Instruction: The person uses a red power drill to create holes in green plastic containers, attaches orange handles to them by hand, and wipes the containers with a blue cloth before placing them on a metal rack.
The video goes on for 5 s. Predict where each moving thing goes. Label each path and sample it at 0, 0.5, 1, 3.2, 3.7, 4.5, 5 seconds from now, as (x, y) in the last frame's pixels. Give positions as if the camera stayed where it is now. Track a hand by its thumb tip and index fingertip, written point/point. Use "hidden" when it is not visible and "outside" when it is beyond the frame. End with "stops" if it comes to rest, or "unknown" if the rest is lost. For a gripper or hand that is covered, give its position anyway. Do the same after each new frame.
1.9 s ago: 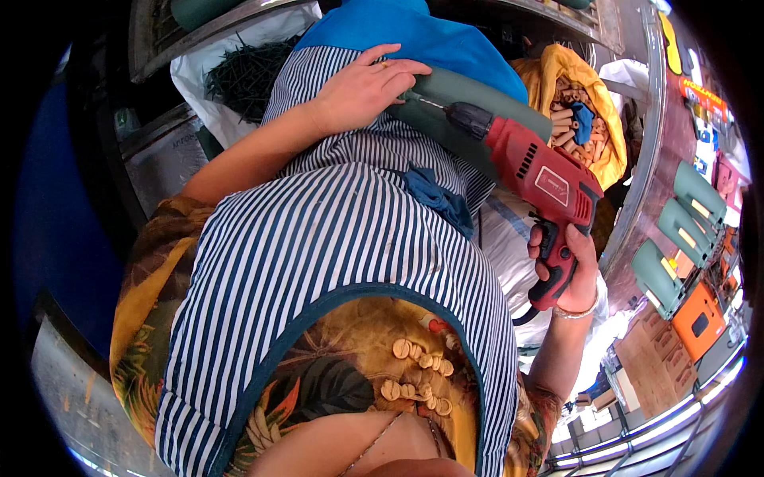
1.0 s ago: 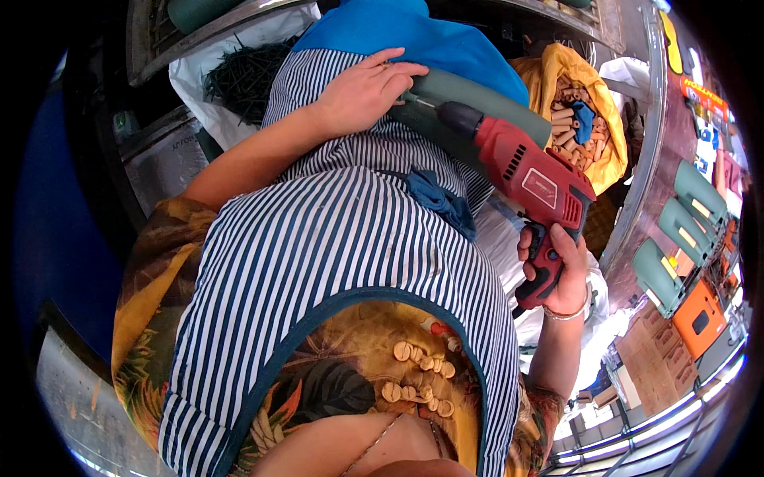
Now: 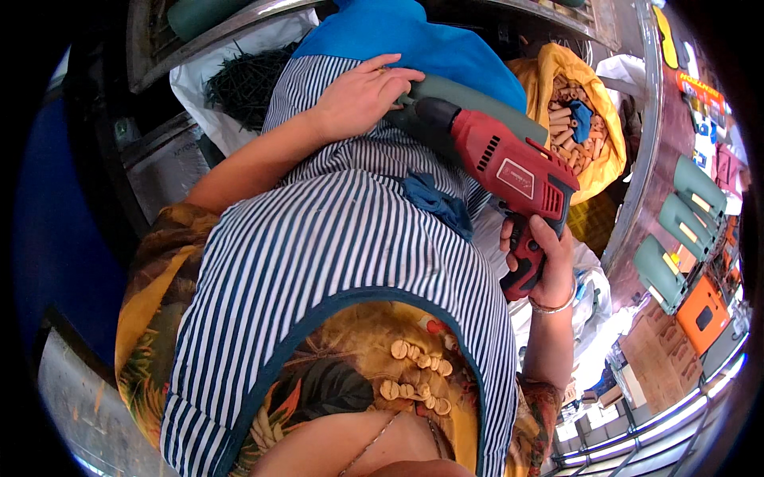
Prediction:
red power drill: (510, 171) (538, 220) (573, 187) hidden (572, 190) stops
green plastic jug: (463, 112) (459, 122) (467, 118) (477, 147) (451, 106) (542, 91) (559, 109)
orange handle: hidden hidden hidden (422, 110) (415, 54) (469, 82) (489, 94)
green and white lid: hidden hidden hidden hidden hidden (589, 153) (593, 182)
left hand: (397, 100)/(404, 88) (391, 99)/(396, 88) (399, 87)/(414, 62) (418, 122)/(429, 104) (416, 74)/(410, 67) (515, 91)/(526, 113) (535, 116)/(536, 129)
right hand: (538, 217)/(518, 206) (557, 269)/(540, 242) (559, 195)/(559, 181) (573, 227)/(600, 234) (559, 352)/(555, 357) (560, 193)/(623, 170) (588, 197)/(614, 168)

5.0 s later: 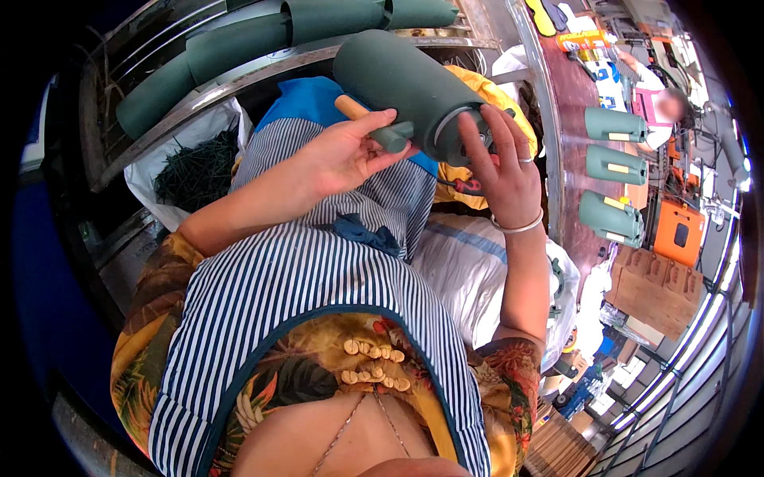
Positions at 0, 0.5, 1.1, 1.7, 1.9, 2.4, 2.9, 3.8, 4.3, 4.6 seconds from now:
green plastic jug: (408, 93) (387, 57) (381, 134) (381, 143) (370, 146) (399, 158) (383, 170) (374, 113) (587, 165) (606, 169)
orange handle: (352, 109) (336, 96) (358, 102) (356, 111) (334, 115) (359, 62) (359, 62) (429, 197) (583, 185) (611, 173)
green and white lid: (462, 135) (457, 119) hidden hidden hidden hidden hidden (352, 95) (627, 176) (639, 176)
round green base cap: hidden hidden hidden (548, 287) (467, 153) (510, 196) (494, 202) hidden hidden hidden
left hand: (391, 108)/(403, 121) (370, 105)/(379, 110) (337, 107)/(347, 85) (315, 116)/(321, 96) (291, 126)/(294, 100) (317, 53)/(331, 52) (324, 49)/(333, 59) (392, 181)/(410, 179) (302, 107)/(308, 81) (297, 97)/(301, 76)
right hand: (469, 151)/(470, 111) (414, 142)/(469, 121) (497, 380)/(494, 386) (579, 303)/(573, 283) (496, 165)/(485, 136) (493, 245)/(513, 184) (460, 263)/(486, 192) (425, 158)/(408, 156) (605, 181)/(594, 176) (613, 168)/(604, 173)

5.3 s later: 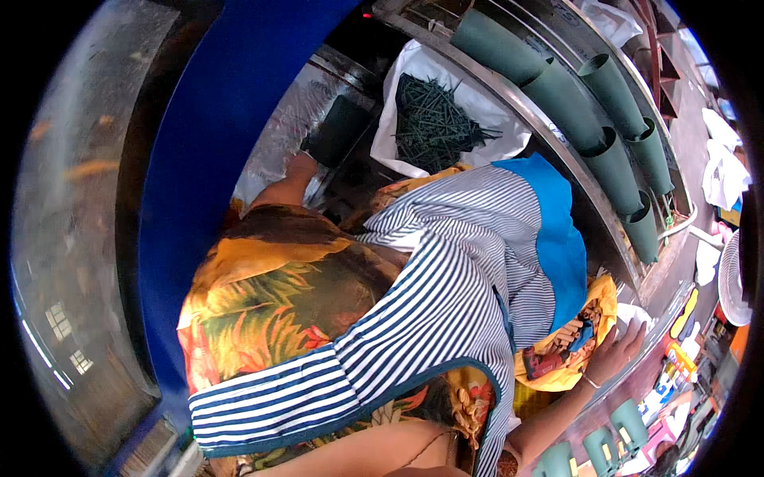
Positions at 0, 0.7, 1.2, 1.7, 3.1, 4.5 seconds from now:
left hand: (316, 158)/(312, 150) (376, 102)/(373, 97) (487, 50)/(466, 25) (567, 81)/(585, 74) (564, 249)/(576, 255) (564, 251)/(575, 258)
right hand: (621, 325)/(637, 318) (572, 311)/(580, 304) (572, 315)/(575, 308) (567, 317)/(573, 311) stops

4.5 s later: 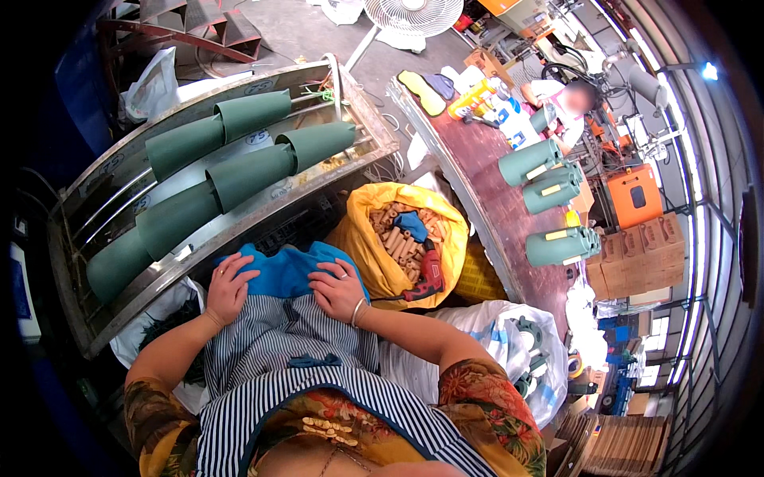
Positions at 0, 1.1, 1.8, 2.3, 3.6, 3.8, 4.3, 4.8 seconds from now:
green plastic jug: hidden hidden hidden hidden hidden (196, 432) (182, 427) (166, 342)
left hand: (244, 287)/(255, 275) (244, 286)/(254, 274) (246, 285)/(255, 273) (252, 280)/(255, 269) (193, 411)/(189, 411) (212, 430)/(212, 430) (180, 468)/(182, 460) (142, 366)/(147, 349)
right hand: (318, 293)/(315, 287) (319, 293)/(316, 288) (322, 290)/(318, 285) (326, 283)/(321, 278) (373, 267)/(367, 259) (372, 267)/(366, 258) (240, 349)/(219, 341) (192, 371)/(169, 337)

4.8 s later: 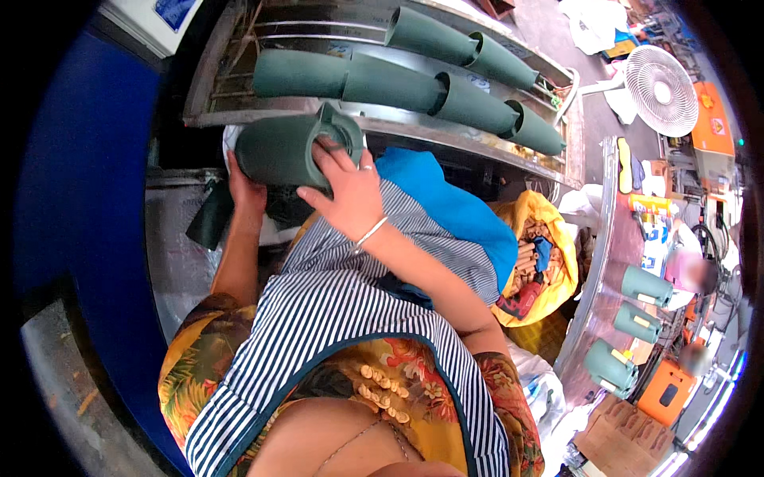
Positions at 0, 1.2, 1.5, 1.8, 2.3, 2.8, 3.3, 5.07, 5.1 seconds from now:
green plastic jug: (296, 149) outside outside outside outside outside (313, 3) stops
green plastic jug: (536, 130) (536, 130) (536, 130) (536, 130) (533, 127) (564, 138) (587, 180) (642, 166) (646, 169)
blue cloth: (542, 254) (542, 254) (542, 254) (542, 254) (542, 254) (542, 254) hidden (651, 175) (650, 179)
left hand: (228, 153)/(246, 145) outside outside outside outside outside (520, 56)/(538, 46) (623, 202)/(632, 177) (624, 205)/(634, 181)
right hand: (302, 194)/(313, 146) (500, 262)/(505, 254) (506, 197)/(520, 175) (464, 138)/(470, 141) (533, 127)/(532, 134) (601, 147)/(604, 153) (599, 177)/(604, 179) (653, 173)/(666, 168) (653, 176)/(658, 166)

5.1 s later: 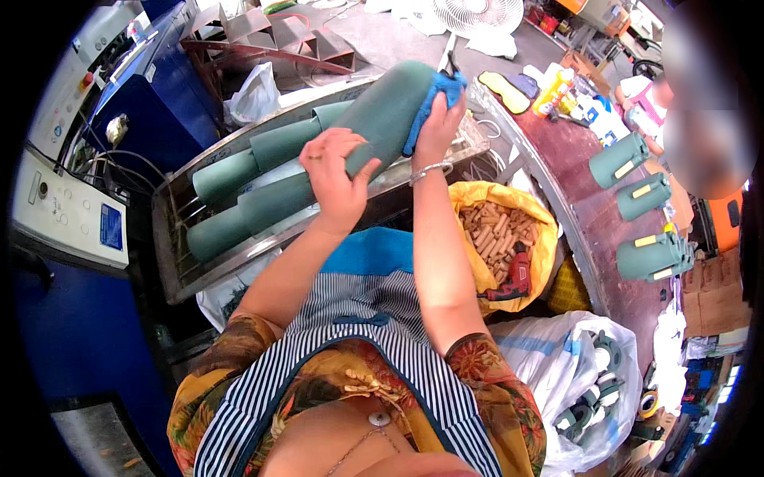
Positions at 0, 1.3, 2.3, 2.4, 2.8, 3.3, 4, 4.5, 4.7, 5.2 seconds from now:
red power drill: (516, 275) (516, 275) (516, 275) (516, 275) (519, 276) (536, 300) (440, 293) (442, 288) stops
green plastic jug: (384, 117) (382, 174) (383, 250) (379, 268) (379, 275) (385, 285) (382, 288) stops
blue cloth: (434, 103) hidden (498, 211) (482, 213) stops
left hand: (381, 159)/(358, 145) (315, 123)/(324, 134) (319, 227)/(319, 218) (327, 249)/(326, 239) (324, 272)/(325, 259) (334, 276)/(333, 262) (347, 293)/(341, 280) stops
right hand: (428, 100)/(440, 84) (469, 157)/(457, 145) (510, 217)/(510, 211) (514, 244)/(517, 244) (517, 282)/(511, 285) (540, 319)/(528, 309) (479, 299)/(463, 307) (480, 295)/(462, 307) (483, 295)/(466, 308) (478, 290)/(462, 304)

